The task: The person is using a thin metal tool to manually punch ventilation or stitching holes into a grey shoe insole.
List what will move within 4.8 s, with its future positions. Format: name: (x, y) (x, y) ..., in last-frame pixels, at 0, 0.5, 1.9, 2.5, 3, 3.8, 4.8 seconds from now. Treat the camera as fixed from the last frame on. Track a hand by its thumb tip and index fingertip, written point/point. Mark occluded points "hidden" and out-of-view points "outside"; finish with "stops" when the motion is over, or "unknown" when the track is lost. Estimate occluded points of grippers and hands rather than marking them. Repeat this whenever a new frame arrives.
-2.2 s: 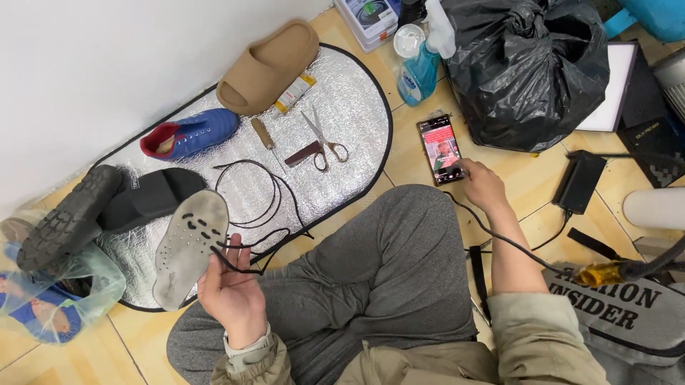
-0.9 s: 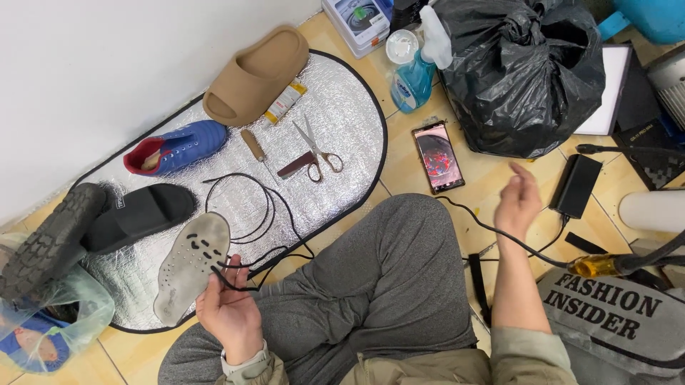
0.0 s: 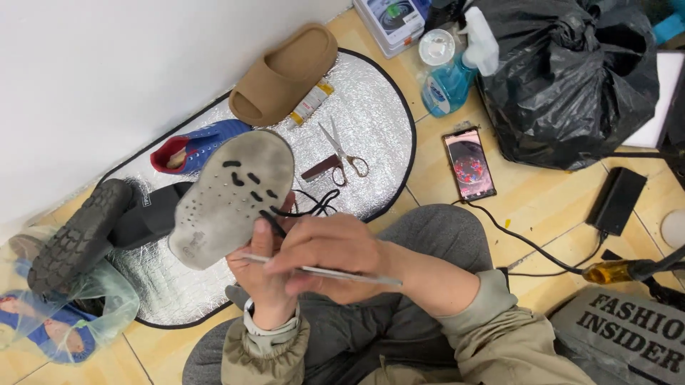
grey insole threaded with black lace: (232, 200) (248, 214) (248, 221) (251, 224) (251, 224) (252, 223) (258, 225)
thin metal tweezers: (321, 272) (363, 232) (346, 258) (340, 267) (348, 262) (351, 259) (344, 275)
left hand: (251, 213)/(268, 212) (267, 247)/(267, 235) (267, 254)/(273, 240) (269, 256)/(274, 251) (271, 257)/(269, 244) (269, 258)/(268, 243) (275, 261)/(272, 248)
right hand: (286, 291)/(272, 270) (334, 243)/(327, 232) (317, 266)/(309, 258) (309, 274)/(303, 265) (318, 270)/(311, 262) (324, 270)/(316, 263) (313, 283)/(310, 271)

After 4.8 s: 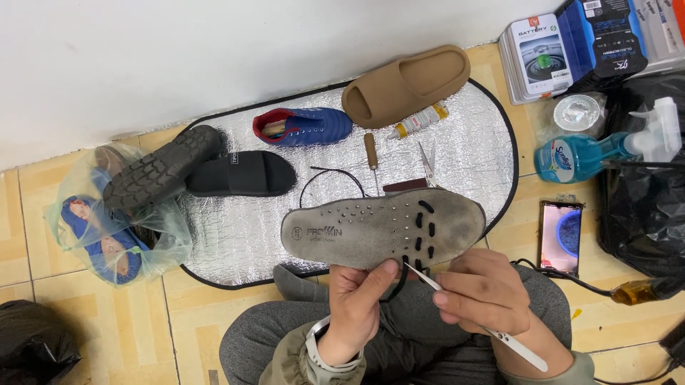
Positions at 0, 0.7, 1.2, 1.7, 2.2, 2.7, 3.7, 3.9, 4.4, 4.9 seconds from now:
right hand: (437, 311)/(436, 297) (435, 306)/(433, 294) (436, 312)/(435, 296) (433, 304)/(431, 292) (436, 313)/(432, 298) (430, 304)/(429, 295) (435, 316)/(434, 300) (436, 311)/(431, 298) (440, 312)/(440, 297) (447, 300)/(444, 290)

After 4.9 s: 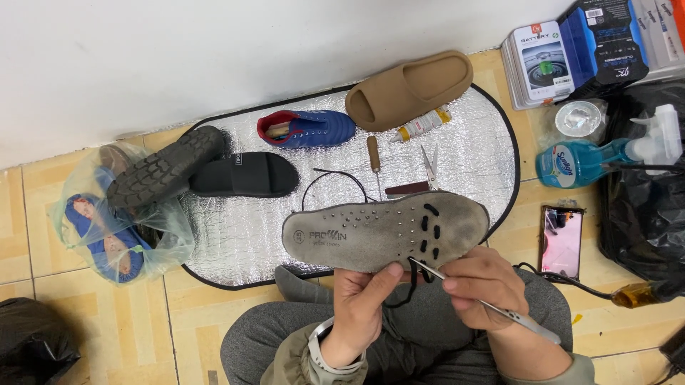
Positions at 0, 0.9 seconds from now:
grey insole threaded with black lace: (385, 232) (363, 208)
left hand: (395, 271)/(397, 245) (365, 247)/(372, 251)
right hand: (450, 297)/(448, 287) (654, 296)/(639, 287)

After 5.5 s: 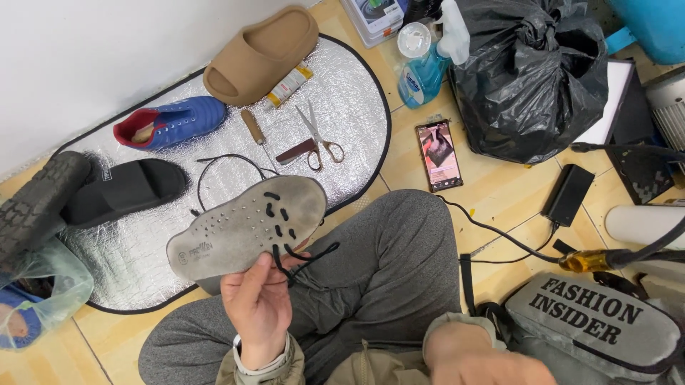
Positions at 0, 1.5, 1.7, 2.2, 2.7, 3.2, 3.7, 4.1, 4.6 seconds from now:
grey insole threaded with black lace: (248, 228) (233, 181) (231, 182) (232, 186) (237, 192) (232, 193) (236, 194) (236, 196) (225, 198)
thin metal tweezers: hidden (329, 211) (328, 212) (329, 222) (334, 232) (333, 231) (337, 236) (338, 233) (339, 207)
left hand: (259, 259)/(262, 249) (252, 213)/(256, 199) (252, 216)/(256, 200) (252, 222)/(258, 206) (258, 226)/(267, 219) (253, 228)/(264, 214) (255, 230)/(262, 214) (256, 233)/(264, 215) (250, 227)/(258, 214)
right hand: outside (300, 223)/(296, 213) (301, 227)/(294, 214) (302, 236)/(297, 223) (309, 245)/(303, 231) (314, 243)/(308, 230) (315, 249)/(311, 235) (317, 246)/(311, 233) (328, 214)/(318, 207)

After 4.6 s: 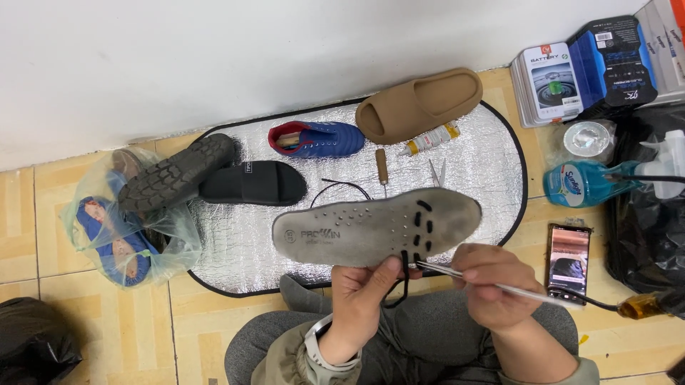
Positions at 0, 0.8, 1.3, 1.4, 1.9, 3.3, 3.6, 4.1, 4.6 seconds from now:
grey insole threaded with black lace: (378, 229) (425, 229) (416, 264) (417, 263) (372, 251) (376, 261) stops
thin metal tweezers: (498, 286) (482, 212) (462, 229) (461, 232) (479, 279) (461, 283) (458, 284) (463, 285) (464, 286)
left hand: (393, 265)/(403, 255) (388, 233)/(379, 201) (439, 278)/(445, 264) (437, 273)/(444, 260) (380, 246)/(378, 216) (388, 255)/(386, 229) (390, 258)/(389, 229) (389, 258)/(386, 229) (391, 258)/(389, 235)
right hand: (484, 288)/(470, 275) (477, 211)/(454, 227) (458, 228)/(437, 245) (458, 230)/(431, 245) (464, 281)/(456, 263) (442, 278)/(440, 267) (438, 275)/(436, 267) (448, 284)/(446, 268) (450, 287)/(445, 267)

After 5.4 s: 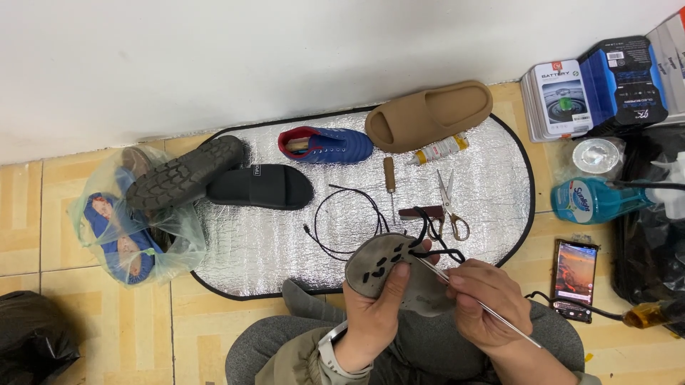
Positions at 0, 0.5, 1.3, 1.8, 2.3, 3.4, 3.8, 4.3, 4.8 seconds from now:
thin metal tweezers: (476, 301) (477, 303) (475, 297) (475, 299) (481, 295) (489, 292) (488, 291) (485, 297) (487, 288)
right hand: (459, 293)/(455, 281) (455, 292)/(453, 279) (461, 289)/(453, 278) (458, 290)/(454, 277) (470, 288)/(460, 276) (481, 288)/(466, 273) (475, 285)/(463, 275) (474, 293)/(462, 279) (478, 284)/(465, 275)

